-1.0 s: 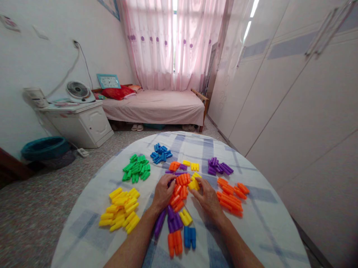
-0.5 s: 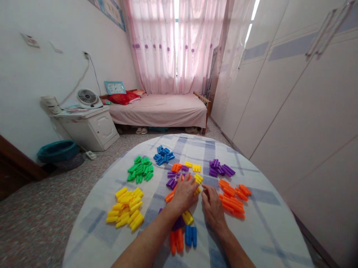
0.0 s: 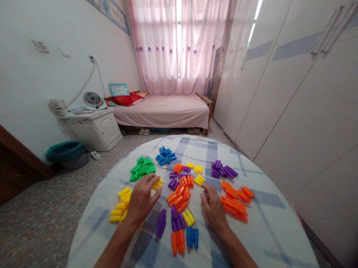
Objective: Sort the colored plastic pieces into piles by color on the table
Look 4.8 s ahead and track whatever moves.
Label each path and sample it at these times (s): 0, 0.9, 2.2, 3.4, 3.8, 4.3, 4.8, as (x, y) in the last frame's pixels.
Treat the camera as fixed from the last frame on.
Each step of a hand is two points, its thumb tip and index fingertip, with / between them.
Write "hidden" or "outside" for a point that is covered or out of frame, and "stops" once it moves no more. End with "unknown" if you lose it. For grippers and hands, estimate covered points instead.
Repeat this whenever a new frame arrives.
yellow plastic piece: (158, 184) (130, 190) hidden hidden hidden hidden hidden
orange plastic piece: hidden hidden (189, 189) (191, 200) (191, 200) (191, 200) (242, 181)
left hand: (160, 187)/(161, 178) (131, 189)/(132, 184) (171, 186)/(175, 182) (170, 186)/(176, 185) stops
right hand: (204, 194)/(201, 186) (228, 189)/(226, 181) (193, 192)/(188, 185) unknown

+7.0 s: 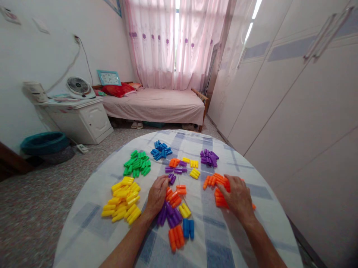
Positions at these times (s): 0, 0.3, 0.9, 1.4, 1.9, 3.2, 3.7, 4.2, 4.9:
orange plastic piece: (181, 190) (180, 191) (234, 182) hidden hidden hidden hidden hidden hidden
orange plastic piece: (169, 194) (169, 194) (169, 194) (169, 194) (169, 194) (169, 194) (173, 192) (208, 191) (212, 190)
right hand: (219, 185)/(221, 177) (183, 196)/(179, 186) (232, 183)/(232, 177) (211, 187)/(210, 179) (179, 200)/(177, 196) (178, 192)/(172, 187) (175, 196)/(174, 189) (210, 195)/(204, 187) (194, 194)/(189, 189)

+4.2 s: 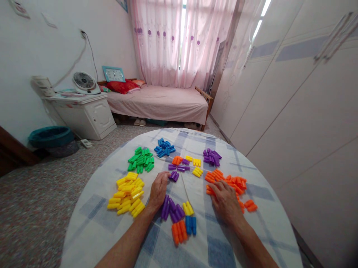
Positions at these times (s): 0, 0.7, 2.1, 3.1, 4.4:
yellow plastic piece: (188, 209) (188, 209) (131, 181) hidden hidden
blue plastic piece: (191, 225) (191, 225) (191, 225) (163, 159) (158, 159)
left hand: (166, 175)/(171, 175) (168, 178)/(172, 176) (131, 183)/(133, 180) (166, 162)/(168, 158) (178, 179)/(179, 174)
right hand: (212, 193)/(207, 185) (197, 192)/(192, 187) (199, 189)/(195, 186) stops

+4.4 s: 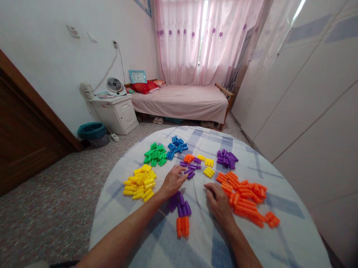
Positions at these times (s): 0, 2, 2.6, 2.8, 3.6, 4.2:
yellow plastic piece: (209, 172) (210, 173) (189, 165) (157, 165) hidden hidden
orange plastic piece: (183, 227) hidden (235, 195) (234, 196) hidden hidden
purple plastic piece: (184, 209) (184, 209) (184, 209) (184, 209) (197, 178) (220, 166)
left hand: (188, 177)/(189, 173) (209, 180)/(209, 173) (186, 168)/(188, 164) (154, 169)/(157, 165) (186, 161)/(187, 157) (182, 160)/(185, 158)

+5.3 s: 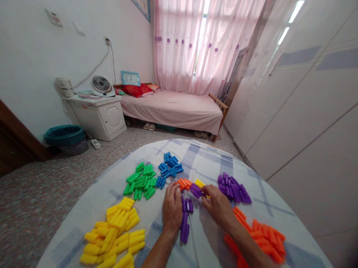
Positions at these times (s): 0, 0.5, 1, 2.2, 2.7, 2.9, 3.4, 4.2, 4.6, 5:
purple plastic piece: (196, 191) (224, 181) hidden hidden hidden hidden hidden hidden hidden hidden
purple plastic piece: (194, 186) (194, 186) (195, 188) (228, 182) hidden hidden hidden hidden hidden hidden
purple plastic piece: (189, 205) (189, 205) (189, 205) (189, 205) (189, 205) (195, 213) (227, 192) hidden hidden hidden
purple plastic piece: hidden hidden hidden (183, 202) (183, 202) (183, 202) (183, 202) (184, 203) (236, 186) hidden
right hand: (206, 194)/(202, 192) (223, 184)/(220, 180) (200, 190)/(198, 190) (228, 182)/(226, 179) (202, 216)/(197, 206) (197, 216)/(193, 201) (224, 194)/(223, 185) (190, 213)/(186, 206) (237, 190)/(235, 184) (198, 230)/(196, 209)

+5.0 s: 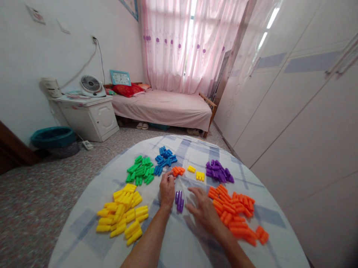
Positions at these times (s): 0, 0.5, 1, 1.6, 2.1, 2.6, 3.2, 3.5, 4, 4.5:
orange plastic piece: (178, 171) (178, 171) (178, 171) (177, 181) (189, 209) (193, 207) (193, 207) (192, 207) (194, 206) (226, 202)
yellow three-prong plastic piece: (200, 176) (200, 176) (200, 176) (200, 176) (200, 176) (196, 179) (175, 207) (166, 204) (149, 207) (145, 206)
long purple plastic piece: (180, 201) (186, 193) (222, 167) hidden hidden hidden hidden hidden hidden hidden
left hand: (171, 176)/(174, 172) (171, 176)/(173, 173) (169, 175)/(170, 171) (167, 174)/(168, 170) (182, 177)/(184, 172) (197, 184)/(197, 177) (178, 214)/(178, 203) (168, 209)/(167, 198) (155, 219)/(159, 205) (163, 230)/(171, 219)
right hand: (190, 202)/(189, 187) (192, 197)/(186, 188) (219, 167)/(219, 160) (177, 186)/(174, 176) (190, 214)/(185, 199) (194, 214)/(189, 199) (194, 212)/(191, 196) (193, 212)/(192, 197) (195, 212)/(194, 198) (223, 201)/(229, 190)

